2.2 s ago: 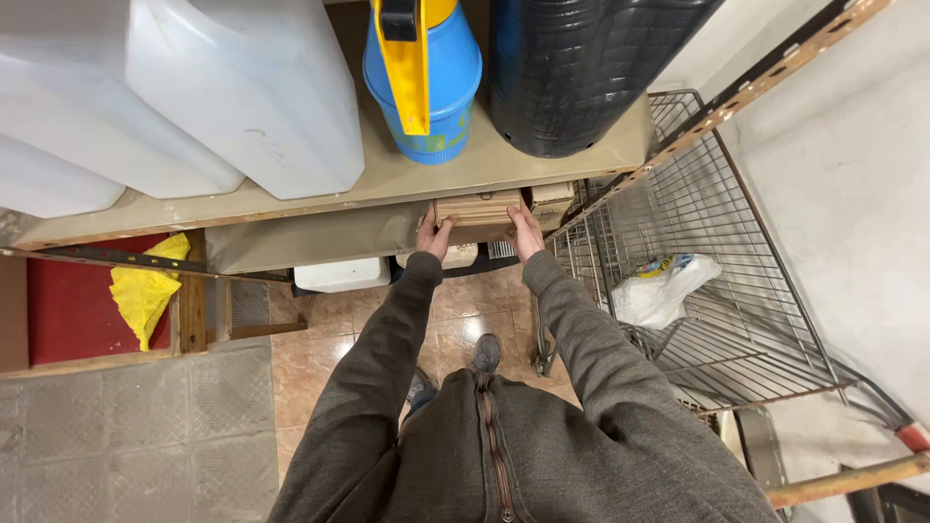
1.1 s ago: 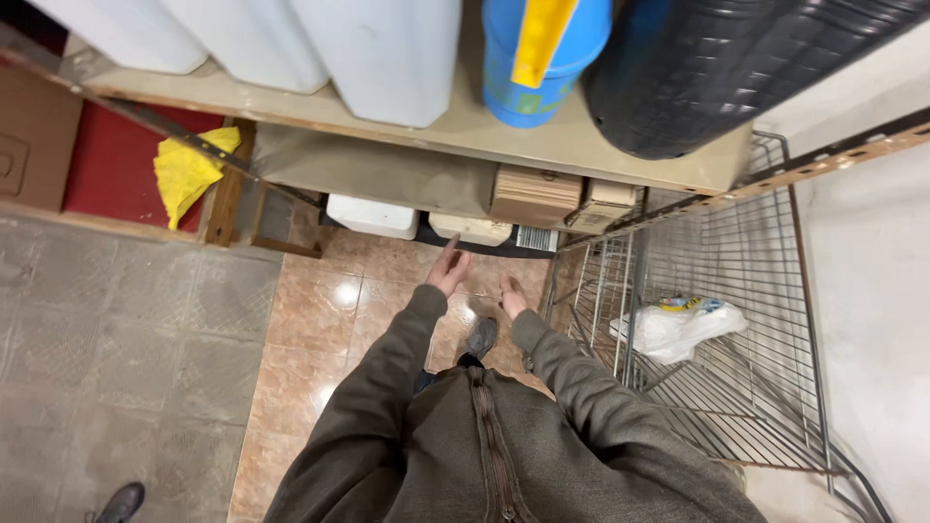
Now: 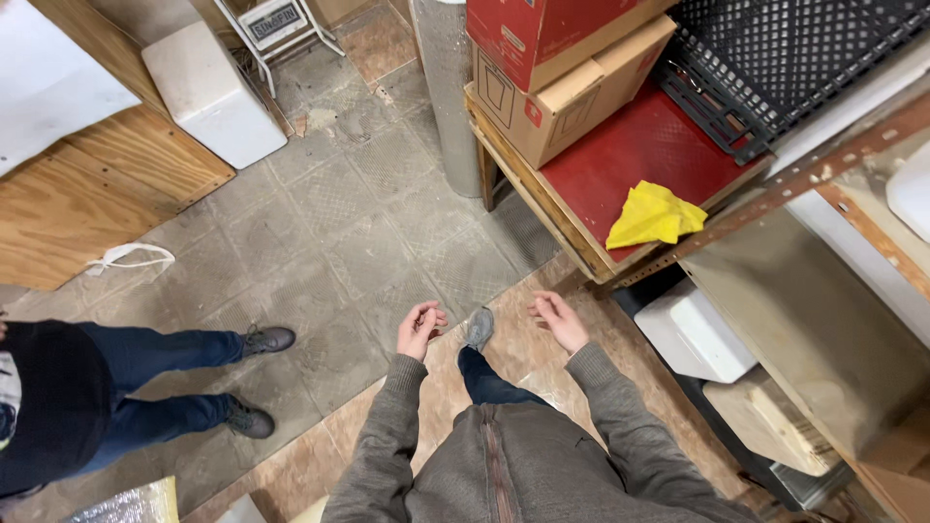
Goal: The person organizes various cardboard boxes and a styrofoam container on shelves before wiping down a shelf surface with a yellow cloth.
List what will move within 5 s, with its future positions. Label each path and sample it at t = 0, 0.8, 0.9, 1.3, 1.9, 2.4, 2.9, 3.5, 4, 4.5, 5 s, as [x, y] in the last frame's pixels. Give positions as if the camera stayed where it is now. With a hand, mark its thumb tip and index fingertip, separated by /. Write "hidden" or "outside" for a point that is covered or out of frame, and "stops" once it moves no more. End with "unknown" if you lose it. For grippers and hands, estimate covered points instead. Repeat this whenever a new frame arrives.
red and brown Ilolay cardboard box: [559, 32] [559, 32] outside outside [557, 271] [638, 461] [792, 469] [878, 412] [834, 397] [839, 396] [847, 375]
left hand: [432, 307]/[436, 301] outside outside outside [428, 231]/[474, 209] [521, 422]/[562, 393] [711, 442]/[739, 408] [868, 392]/[888, 359] [850, 355]/[850, 335] [850, 353]/[852, 334] [816, 355]/[800, 332]
right hand: [538, 297]/[534, 290] outside outside outside [505, 402]/[540, 381] outside outside [926, 492]/outside [921, 453]/outside outside [904, 460]/[912, 462]

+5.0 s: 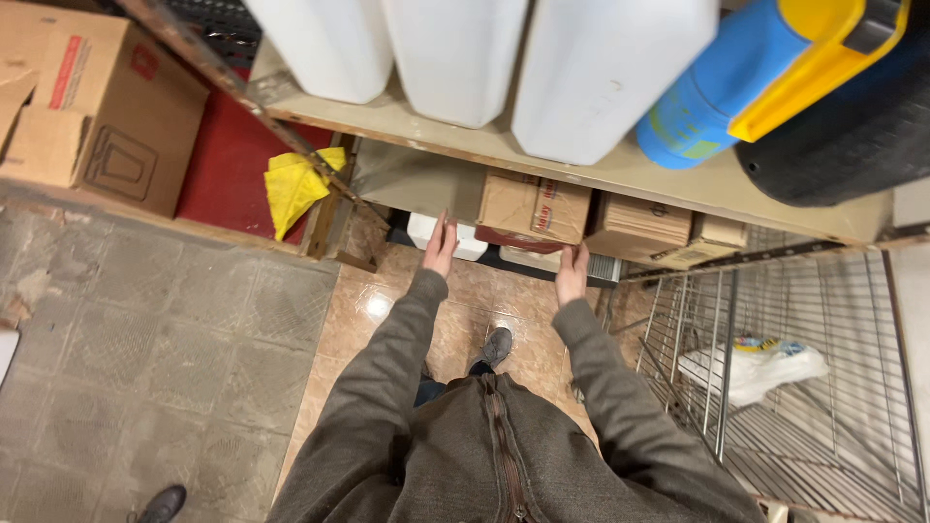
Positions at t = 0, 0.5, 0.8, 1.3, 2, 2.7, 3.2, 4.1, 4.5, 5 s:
cardboard box with cup drawing and red label: [94, 109] [94, 109] [94, 109] [94, 109] [100, 104] [157, 251] [248, 371] [376, 213] [404, 168] [413, 167]
left hand: [450, 225]/[443, 210] [209, 419]/[226, 398] [107, 434]/[126, 414] [13, 321]/[29, 311] outside outside [50, 436]/[99, 367] [266, 259]/[273, 219] [321, 164]/[314, 142] [350, 137]/[341, 125]
right hand: [565, 246]/[580, 238] [375, 347]/[377, 343] [270, 337]/[274, 331] [130, 231]/[148, 215] [21, 144]/[82, 139] [115, 357]/[163, 342] [205, 502]/[254, 481] [389, 294]/[417, 286] [452, 201]/[474, 191] [457, 175]/[479, 156]

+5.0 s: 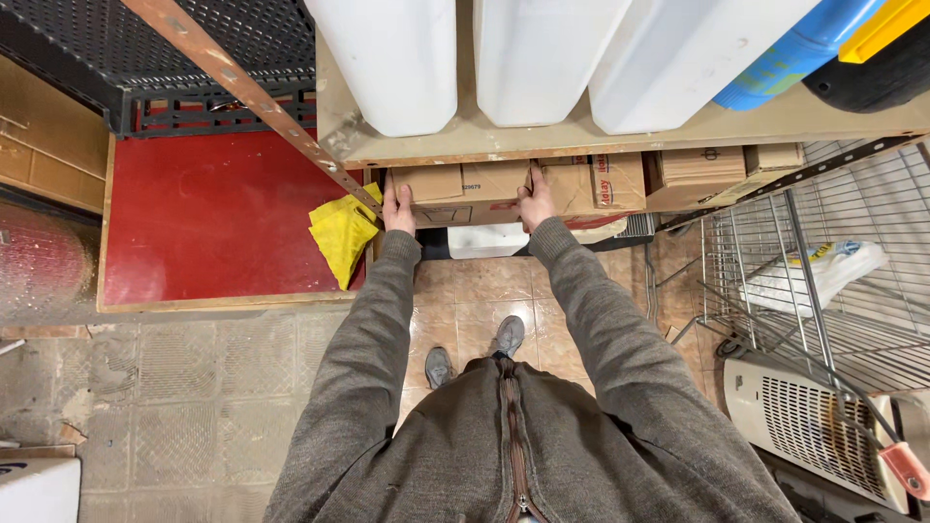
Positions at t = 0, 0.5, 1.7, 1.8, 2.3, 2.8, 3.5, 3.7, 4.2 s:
white styrofoam container: [487, 240] [487, 240] [487, 240] [487, 240] [487, 240] [490, 252] [496, 270] [505, 303] [508, 327]
left hand: [404, 182]/[388, 171] [425, 272]/[407, 264] [438, 467]/[437, 462] [437, 475]/[437, 470] [437, 359]/[440, 355] [450, 258]/[442, 249] [467, 305]/[455, 283] [476, 358]/[462, 333] [476, 384]/[462, 354]
right hand: [521, 189]/[535, 165] [526, 288]/[530, 275] [566, 479]/[564, 466] [577, 497]/[576, 485] [573, 352]/[575, 343] [526, 254]/[532, 244] [533, 293]/[539, 274] [547, 347]/[548, 327] [550, 376]/[550, 352]

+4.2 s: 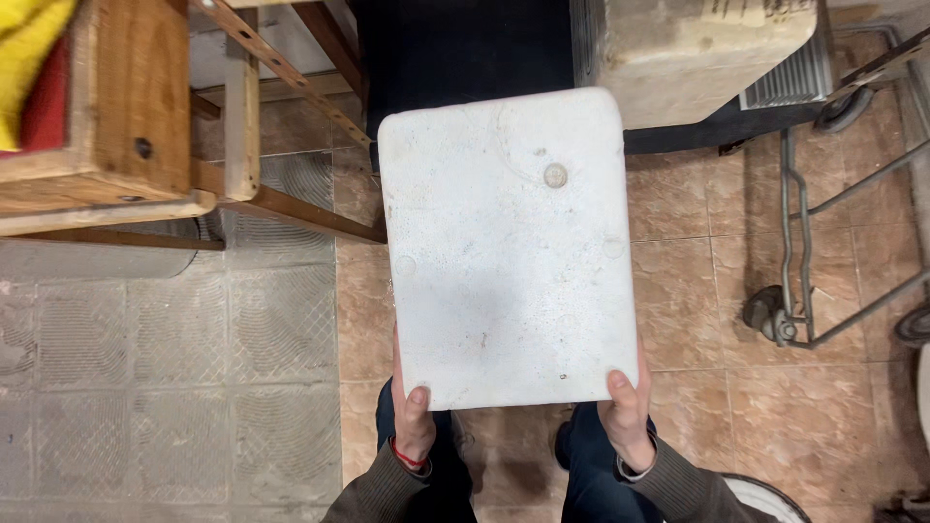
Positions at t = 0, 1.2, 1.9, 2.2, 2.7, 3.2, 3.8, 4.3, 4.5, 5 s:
white styrofoam container: [509, 250] outside outside outside outside outside outside stops

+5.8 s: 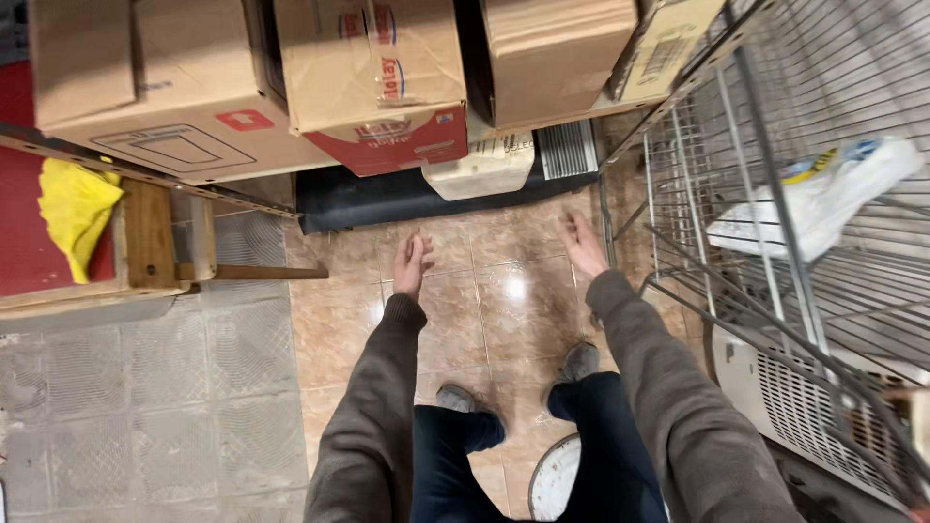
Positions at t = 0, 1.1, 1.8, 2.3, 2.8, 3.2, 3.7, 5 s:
dirty beige styrofoam container with labels: [480, 167] [479, 197] [490, 231] [485, 291] [327, 505] outside outside outside
left hand: [417, 238]/[416, 231] [433, 247]/[421, 224] [443, 300]/[429, 272] [411, 394]/[404, 335] outside outside outside outside
right hand: [554, 224]/[561, 212] [525, 234]/[531, 207] [545, 284]/[551, 252] [565, 371]/[568, 316] outside/[511, 506] outside outside unknown

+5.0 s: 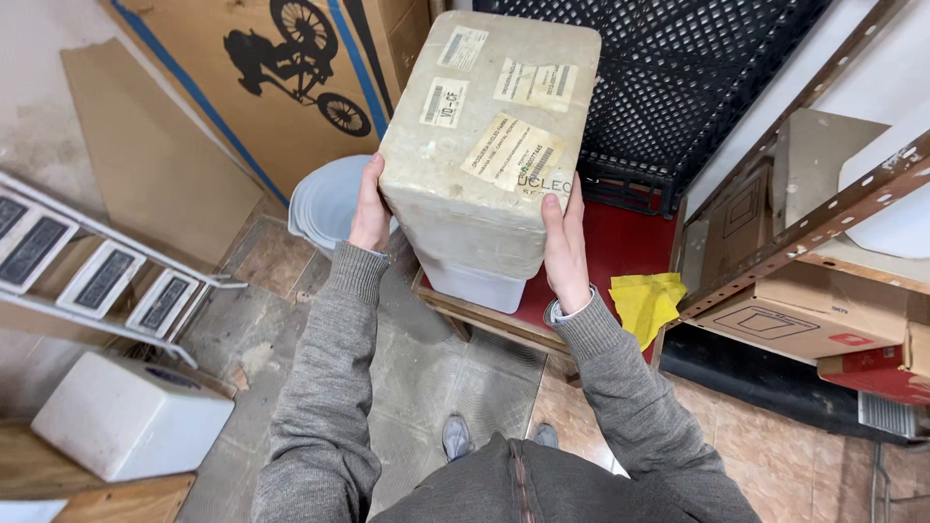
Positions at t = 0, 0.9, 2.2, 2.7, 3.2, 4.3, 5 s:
ribbed metal heat sink: [886, 415] [886, 415] [886, 415] [886, 415] [886, 415] [886, 415] [905, 431]
left hand: [378, 150]/[388, 144] [370, 155]/[383, 147] outside outside outside [756, 520]/[748, 509] [764, 520]/[759, 510]
right hand: [546, 189]/[575, 165] [527, 230]/[565, 204] outside outside outside [862, 420]/[902, 408] [895, 451]/[914, 438]

